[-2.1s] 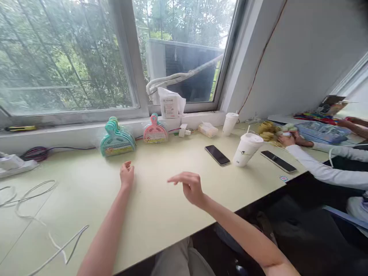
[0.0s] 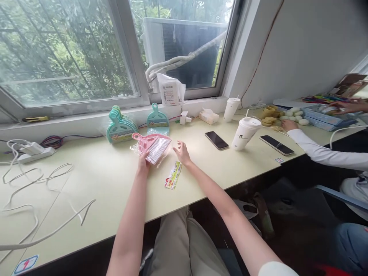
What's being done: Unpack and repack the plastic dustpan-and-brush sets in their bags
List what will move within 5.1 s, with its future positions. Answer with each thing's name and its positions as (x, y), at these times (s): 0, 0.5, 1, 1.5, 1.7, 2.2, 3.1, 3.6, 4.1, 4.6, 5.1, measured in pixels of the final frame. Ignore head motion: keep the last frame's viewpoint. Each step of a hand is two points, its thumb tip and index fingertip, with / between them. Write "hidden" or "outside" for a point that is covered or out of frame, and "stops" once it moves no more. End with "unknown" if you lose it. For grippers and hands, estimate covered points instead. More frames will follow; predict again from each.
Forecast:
pink plastic dustpan: (152, 146) (125, 161) (114, 166) (114, 166) (114, 166) (114, 166) (114, 166) (114, 166) (121, 169) (145, 158) (155, 152)
pink hand brush with white bristles: (155, 147) (127, 163) (115, 168) (115, 168) (115, 168) (115, 168) (115, 168) (115, 168) (123, 170) (146, 160) (157, 154)
colorful paper label card: (174, 176) (180, 167) (183, 165) (183, 165) (183, 165) (183, 165) (183, 165) (181, 162) (194, 150) stops
clear plastic bag: (152, 149) (125, 163) (113, 169) (113, 169) (113, 169) (113, 169) (113, 169) (113, 169) (122, 171) (146, 162) (155, 149)
bagged teal dustpan-and-brush set: (158, 121) (158, 121) (158, 121) (157, 135) (158, 135) (157, 122) (156, 117) (156, 120) stops
bagged teal dustpan-and-brush set: hidden (155, 131) (155, 131) (156, 130) (158, 130) (158, 118) (157, 114) hidden hidden hidden hidden
left hand: (151, 151)/(151, 145) (121, 164)/(121, 160) (134, 151)/(130, 141) (153, 140)/(155, 133) (154, 141)/(159, 132) (152, 118)/(151, 115) (151, 122)/(150, 117) (120, 158)/(111, 152) (117, 171)/(105, 167) (138, 157)/(140, 151) (140, 150)/(145, 148)
right hand: (174, 147)/(177, 140) (176, 177)/(170, 171) (172, 144)/(162, 135) (165, 137)/(158, 134) (165, 132)/(159, 132) (168, 130)/(165, 128) (167, 132)/(161, 128) (182, 162)/(176, 158) (151, 164)/(146, 165) (161, 157)/(160, 163) (167, 151)/(168, 151)

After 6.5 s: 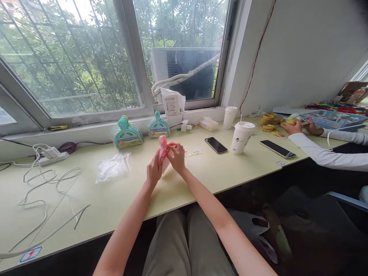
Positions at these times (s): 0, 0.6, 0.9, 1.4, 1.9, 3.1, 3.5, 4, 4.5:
pink plastic dustpan: (164, 153) (162, 158) (153, 163) (159, 171) (159, 171) (166, 166) (172, 170) (176, 168) (175, 163)
pink hand brush with white bristles: (166, 153) (167, 159) (188, 151) (193, 163) (193, 164) (191, 157) (175, 164) (174, 165) (175, 160)
left hand: (162, 160)/(159, 150) (156, 156)/(158, 150) (139, 158)/(142, 157) (142, 159)/(144, 159) (143, 159)/(146, 158) (155, 164)/(151, 169) (155, 158)/(157, 162) (159, 166)/(162, 159) (156, 166)/(162, 162)
right hand: (166, 153)/(166, 150) (166, 149)/(168, 151) (182, 146)/(184, 148) (188, 157)/(192, 155) (194, 153)/(192, 151) (187, 154)/(188, 149) (173, 160)/(170, 155) (170, 163)/(167, 158) (170, 162)/(167, 159)

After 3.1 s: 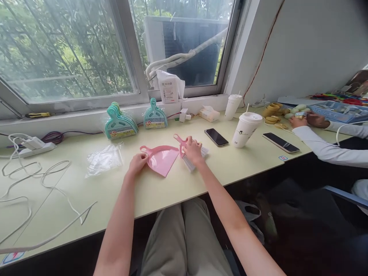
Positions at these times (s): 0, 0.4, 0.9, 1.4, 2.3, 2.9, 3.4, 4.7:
pink plastic dustpan: (162, 159) (168, 164) (173, 161) (172, 155) (161, 150) (146, 144) (150, 144) (156, 144)
pink hand brush with white bristles: (189, 151) (173, 157) (172, 159) (172, 153) (161, 152) (147, 144) (152, 144) (156, 142)
colorful paper label card: (193, 149) (193, 149) (193, 149) (193, 149) (185, 155) (179, 159) (180, 160) (163, 146)
left hand: (150, 157)/(146, 163) (149, 151)/(152, 155) (154, 159)/(157, 152) (151, 159)/(157, 154) (158, 151)/(159, 146) (141, 149)/(141, 143) (146, 148)/(145, 143) (160, 149)/(155, 143)
right hand: (185, 147)/(185, 142) (169, 153)/(166, 148) (166, 156)/(163, 150) (166, 156)/(163, 152) (183, 143)/(181, 137) (178, 164)/(176, 153) (181, 161)/(178, 154) (166, 144)/(169, 141)

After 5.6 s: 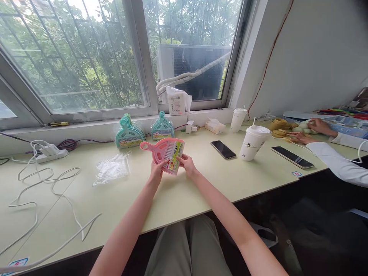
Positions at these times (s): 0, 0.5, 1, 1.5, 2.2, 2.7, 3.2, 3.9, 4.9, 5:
pink plastic dustpan: (167, 153) (169, 152) (174, 157) (173, 161) (168, 161) (169, 157) (174, 150) stops
pink hand brush with white bristles: (168, 153) (169, 151) (175, 157) (173, 160) (168, 160) (169, 156) (174, 150) stops
clear plastic bag: (112, 169) (112, 169) (136, 164) (140, 162) (143, 154) (146, 148) (156, 149) (164, 149) (172, 150) (173, 151)
left hand: (170, 160)/(165, 153) (164, 157)/(163, 154) (153, 164)/(152, 168) (147, 164)/(148, 162) (154, 159)/(156, 157) (144, 155)/(132, 152) (166, 158)/(167, 154) (169, 158)/(167, 151) (176, 161)/(175, 156) (176, 161)/(175, 157)

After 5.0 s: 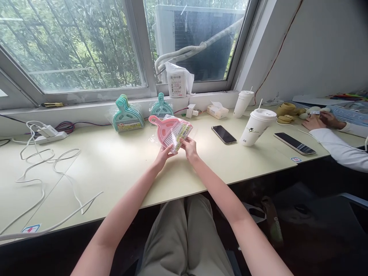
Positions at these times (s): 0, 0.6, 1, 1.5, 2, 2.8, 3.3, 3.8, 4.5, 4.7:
left hand: (173, 144)/(173, 139) (176, 151)/(182, 142) (174, 147)/(180, 144) (176, 148)/(181, 141) (171, 141)/(155, 132) (172, 144)/(170, 137) (173, 145)/(171, 140) (171, 144)/(168, 138) stops

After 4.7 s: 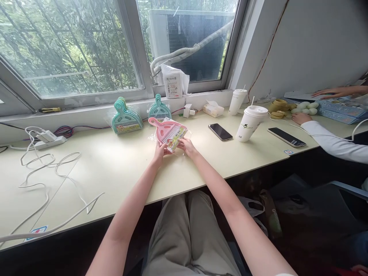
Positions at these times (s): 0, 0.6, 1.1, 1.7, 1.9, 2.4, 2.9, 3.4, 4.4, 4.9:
pink plastic dustpan: (170, 133) (165, 136) (164, 139) (170, 138) (168, 134) (131, 130) (123, 125) (123, 126) (122, 123) (122, 123)
pink hand brush with white bristles: (170, 134) (165, 136) (164, 139) (170, 138) (168, 134) (131, 131) (124, 125) (124, 127) (123, 124) (123, 124)
colorful paper label card: (176, 140) (171, 142) (168, 143) (172, 145) (169, 142) (133, 138) (126, 132) stops
clear plastic bag: (170, 136) (167, 139) (165, 140) (170, 139) (168, 135) (131, 131) (124, 125) (124, 127) (123, 124) (123, 124)
bagged teal dustpan-and-brush set: (159, 110) (159, 110) (159, 110) (159, 110) (159, 110) (159, 110) (159, 110) (156, 112) (159, 119) (160, 135)
left hand: (169, 145)/(166, 138) (162, 144)/(163, 140) (157, 145)/(159, 142) (161, 143)/(164, 142) (160, 147)/(156, 138) (120, 140)/(121, 141) (117, 134)/(115, 129) (115, 132)/(107, 128) (109, 131)/(98, 129) (155, 134)/(155, 135)
right hand: (178, 140)/(177, 138) (189, 136)/(185, 136) (181, 136)/(180, 136) (181, 140)/(182, 136) (180, 140)/(183, 136) (146, 134)/(144, 132) (137, 129)/(141, 120) (155, 119)/(158, 113) (170, 123)/(170, 122) (176, 134)/(177, 129)

